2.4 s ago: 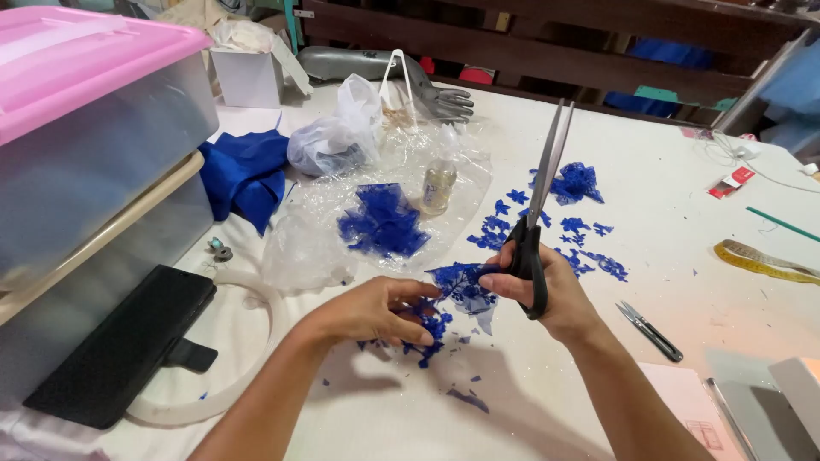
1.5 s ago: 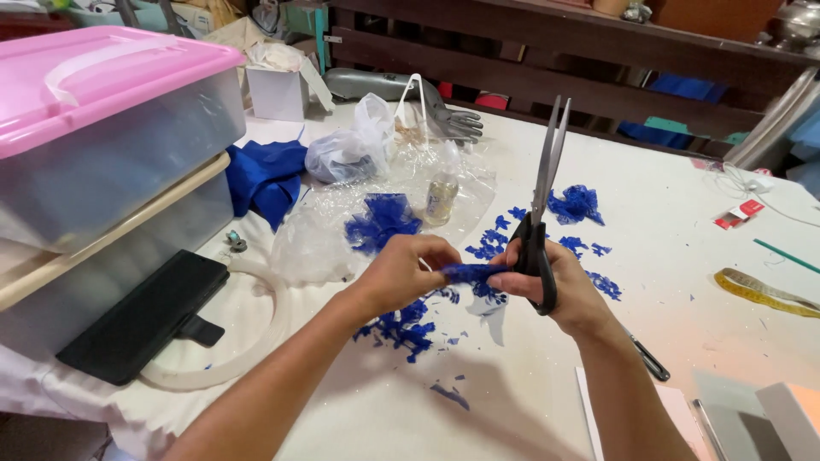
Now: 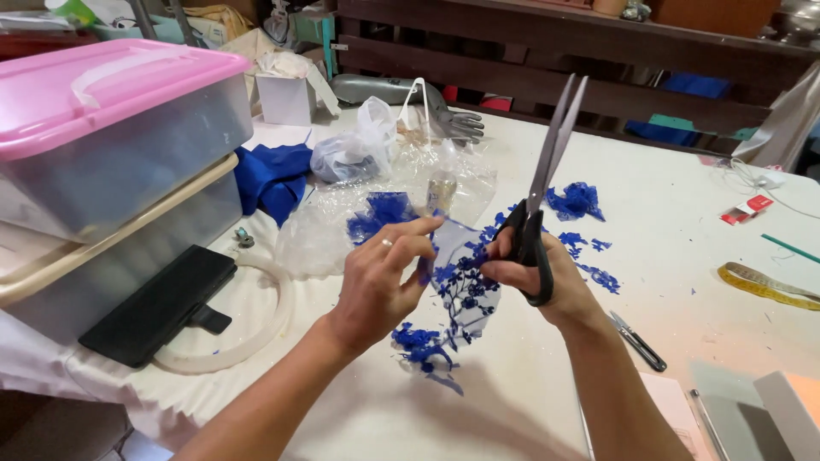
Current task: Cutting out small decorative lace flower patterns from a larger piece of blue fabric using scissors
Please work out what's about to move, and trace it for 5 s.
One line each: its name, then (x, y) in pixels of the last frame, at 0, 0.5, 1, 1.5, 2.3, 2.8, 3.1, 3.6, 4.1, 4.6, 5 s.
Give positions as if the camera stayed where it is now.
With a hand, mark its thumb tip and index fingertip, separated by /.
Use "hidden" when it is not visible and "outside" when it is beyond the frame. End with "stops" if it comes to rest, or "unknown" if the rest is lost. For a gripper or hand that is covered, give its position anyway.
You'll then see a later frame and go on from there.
large black-handled scissors: (537, 205) (464, 252) (451, 259) (479, 238) (516, 276) (496, 349) (489, 346) stops
blue floral lace fabric piece: (461, 284) (433, 345) (432, 356) (433, 352) (433, 337) (420, 332) (423, 336) stops
left hand: (431, 254)/(430, 262) (395, 309)/(445, 246) (448, 352)/(448, 307) (451, 316)/(449, 304) (449, 294)/(451, 296) (436, 282)/(436, 283) (444, 295)/(443, 293) (446, 301)/(442, 302) (447, 302)/(446, 304) (445, 303)/(448, 304) (438, 299)/(446, 301)
right hand: (481, 267)/(498, 249) (443, 315)/(453, 295) (438, 323)/(447, 304) (458, 320)/(474, 291) (506, 323)/(513, 336) (496, 384)/(495, 392) (483, 382)/(488, 389) (486, 390)/(500, 395) (479, 388)/(502, 396) (482, 390)/(501, 398) (480, 386)/(494, 398)

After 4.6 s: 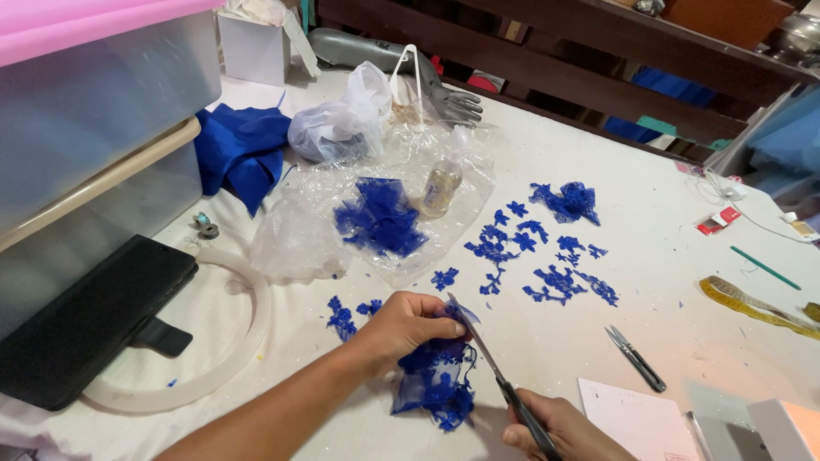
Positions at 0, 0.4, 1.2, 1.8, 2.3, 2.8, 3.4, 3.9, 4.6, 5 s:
blue floral lace fabric piece: (436, 375) (433, 372) (435, 378) (434, 378) (440, 386) (444, 383) (445, 382) (450, 383) stops
left hand: (464, 330)/(466, 329) (459, 326)/(465, 327) (463, 340)/(465, 342) (462, 339)/(463, 339) (468, 347)/(470, 350) (464, 334)/(459, 333) (464, 330)/(463, 332) (469, 333)/(467, 335) stops

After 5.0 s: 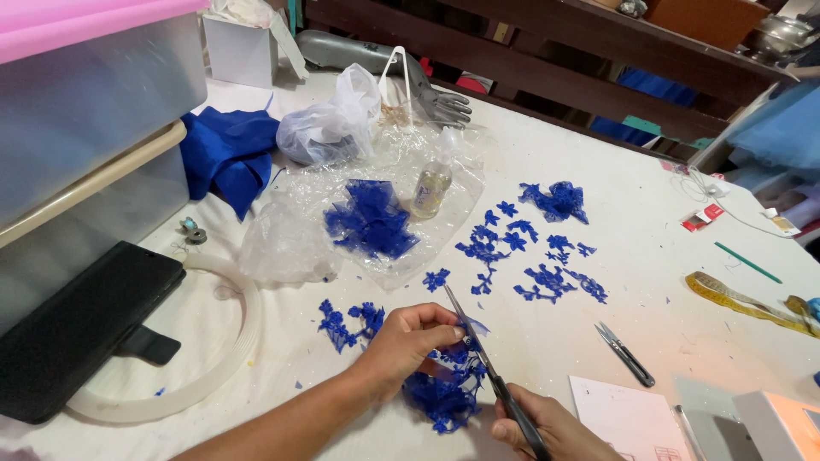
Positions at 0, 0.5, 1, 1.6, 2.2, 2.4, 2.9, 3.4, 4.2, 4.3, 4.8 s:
large black-handled scissors: (491, 370) (492, 371) (493, 371) (492, 378) (490, 381) (491, 380) (492, 383) (530, 309) (530, 226) (534, 226) (548, 252)
blue floral lace fabric piece: (445, 383) (446, 384) (435, 379) (432, 385) (432, 388) (433, 387) (432, 388) (434, 388) (438, 306) (447, 310) (435, 276)
left hand: (461, 332)/(460, 330) (463, 332)/(460, 331) (460, 329)/(457, 322) (463, 343)/(460, 343) (458, 347)/(454, 346) (460, 345)/(456, 343) (459, 348)/(457, 345) (466, 359)/(462, 345) outside (542, 405)/(521, 429) (471, 285)/(455, 297)
right hand: (488, 419)/(496, 419) (488, 419)/(496, 418) (491, 419)/(501, 421) (491, 438)/(505, 437) (490, 433)/(501, 432) (488, 428)/(502, 433) (490, 432)/(506, 436) (496, 382)/(509, 356) (479, 280)/(497, 282) (481, 278)/(492, 277) (485, 291)/(496, 296)

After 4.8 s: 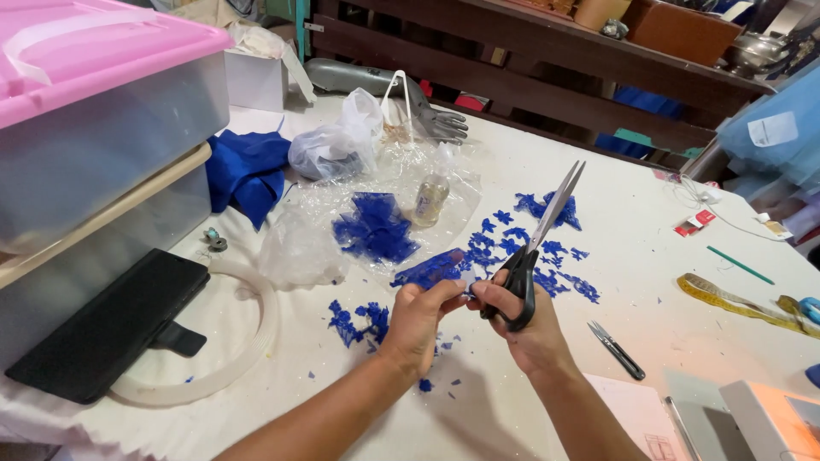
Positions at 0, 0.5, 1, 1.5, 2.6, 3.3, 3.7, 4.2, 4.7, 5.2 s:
large black-handled scissors: (532, 248) (488, 318) (454, 332) (449, 330) (449, 329) (484, 333) (480, 350) (478, 351) stops
blue floral lace fabric piece: (432, 273) (411, 260) (406, 263) (402, 267) (401, 267) (411, 262) (419, 278) stops
left hand: (464, 279)/(450, 290) (432, 277)/(427, 244) (433, 281)/(421, 247) (431, 284)/(421, 250) (429, 282)/(420, 248) (427, 284)/(417, 258) (423, 310)/(424, 263) (423, 315)/(432, 269) (423, 317)/(430, 265) (422, 315)/(427, 262)
right hand: (477, 285)/(488, 290) (489, 354)/(486, 375) (446, 367)/(448, 382) (444, 365)/(442, 384) (440, 363)/(441, 383) (496, 370)/(497, 381) (500, 386)/(503, 397) (496, 388)/(499, 396) (493, 389)/(496, 397) (488, 390)/(493, 394)

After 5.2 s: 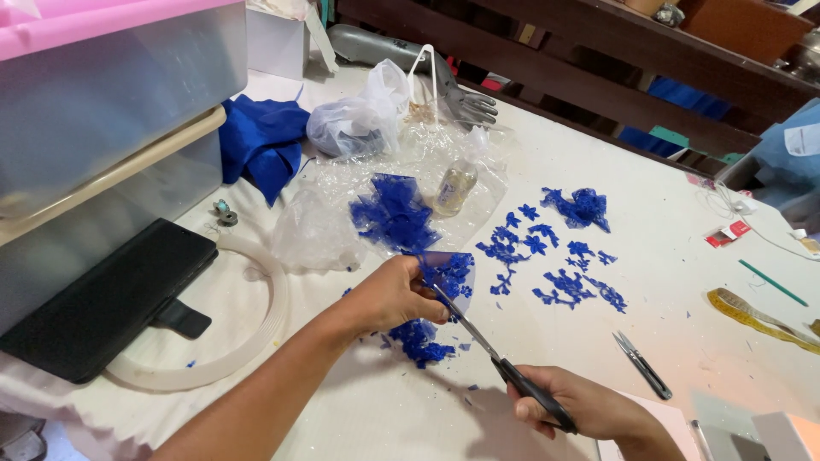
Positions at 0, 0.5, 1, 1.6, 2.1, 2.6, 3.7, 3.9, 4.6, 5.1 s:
left hand: (447, 318)/(455, 258) (439, 310)/(457, 268) (453, 276)/(459, 272) (443, 267)/(446, 253) (440, 265)/(445, 250) (439, 265)/(442, 250) (445, 280)/(452, 269) (447, 285)/(453, 273) (448, 284)/(456, 277) (446, 268)/(450, 255)
right hand: (512, 405)/(514, 406) (511, 407)/(518, 410) (510, 408)/(514, 408) (504, 402)/(510, 408) (504, 399)/(511, 409) (504, 398)/(512, 409) (503, 410)/(517, 412) (499, 411)/(515, 412) (496, 412)/(514, 409) (497, 399)/(506, 400)

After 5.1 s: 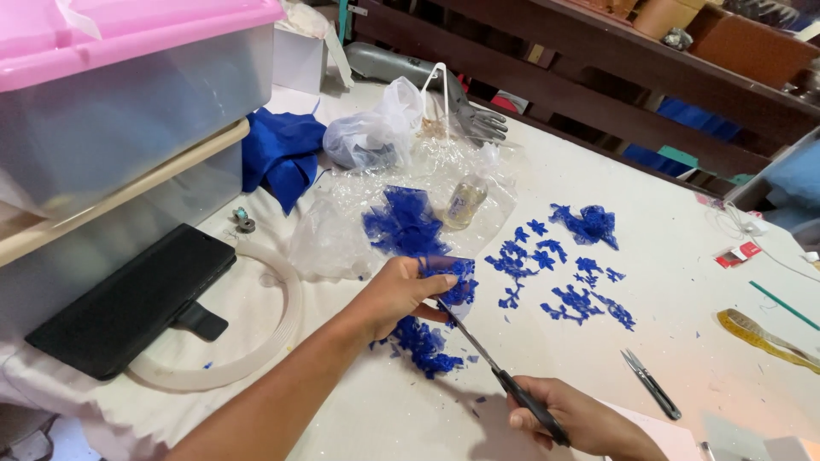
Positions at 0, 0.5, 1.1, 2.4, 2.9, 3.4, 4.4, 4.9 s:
large black-handled scissors: (496, 370) (502, 363) (501, 358) (497, 351) stops
left hand: (456, 279)/(460, 267) (455, 295)/(460, 255) (460, 299)/(461, 252) (470, 309)/(465, 254) stops
right hand: (504, 412)/(512, 414) (503, 405)/(510, 411) (506, 403)/(513, 407) (500, 395)/(504, 403) (496, 389)/(498, 399) (497, 392)/(498, 401) (499, 393)/(503, 402) (494, 391)/(497, 397)

